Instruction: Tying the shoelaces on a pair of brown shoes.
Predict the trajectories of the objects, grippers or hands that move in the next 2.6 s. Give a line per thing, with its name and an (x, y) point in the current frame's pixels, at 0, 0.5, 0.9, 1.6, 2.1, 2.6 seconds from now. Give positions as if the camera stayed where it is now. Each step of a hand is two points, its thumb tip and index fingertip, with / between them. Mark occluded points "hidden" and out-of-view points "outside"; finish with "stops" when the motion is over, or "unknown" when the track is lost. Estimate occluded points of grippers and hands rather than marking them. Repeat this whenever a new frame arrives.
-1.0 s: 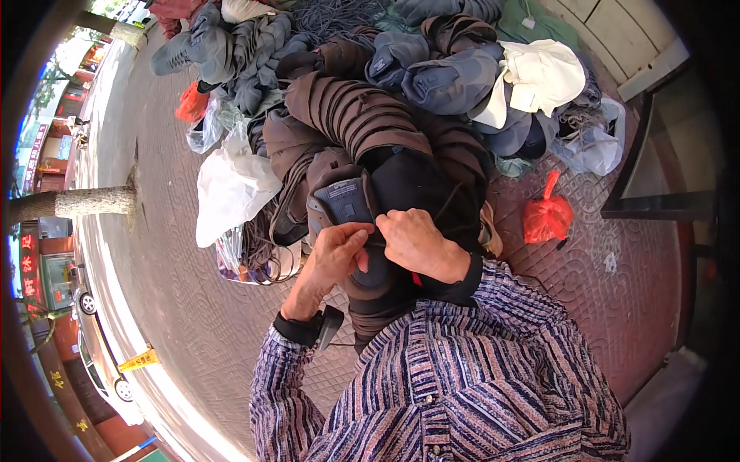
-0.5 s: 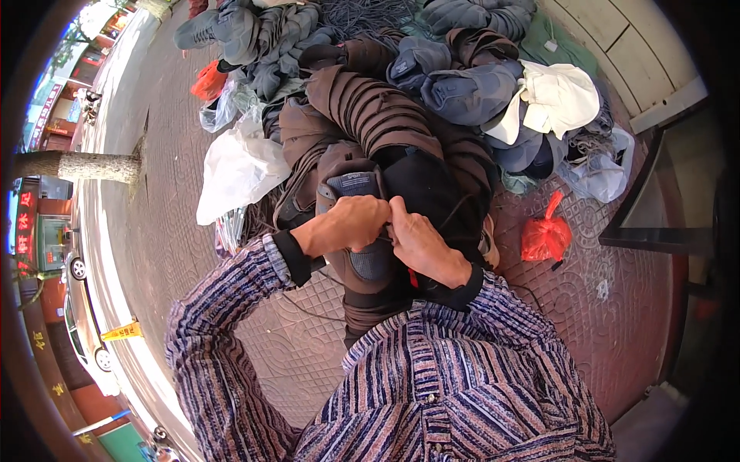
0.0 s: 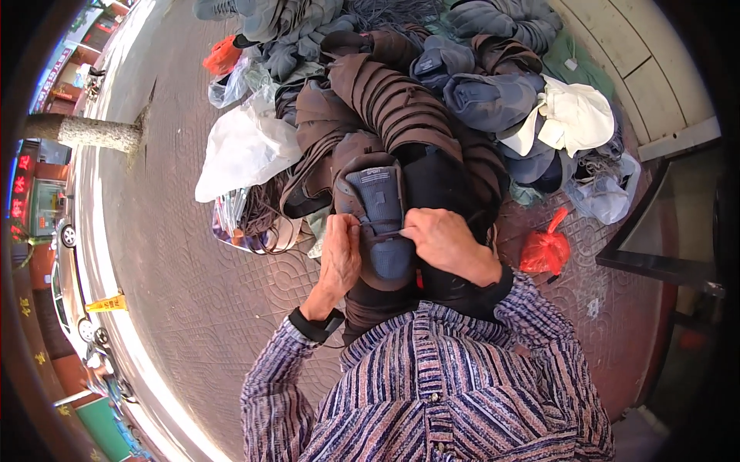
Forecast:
brown shoe upper with blue tongue: (377, 221) (378, 220) (376, 223) (360, 219) (371, 217) (375, 214)
dark brown shoelace: (382, 233) (383, 233) (386, 237) (213, 249) (355, 245) (361, 231)
left hand: (355, 227)/(355, 225) (357, 243)/(356, 240) (353, 234)/(357, 243) (86, 236)/(86, 225) (343, 227)/(344, 226) (355, 235)/(352, 229)
right hand: (404, 229)/(413, 232) (405, 223)/(414, 217) (414, 239)/(431, 232) (311, 243)/(324, 243) (376, 222)/(372, 210) (371, 230)/(363, 213)

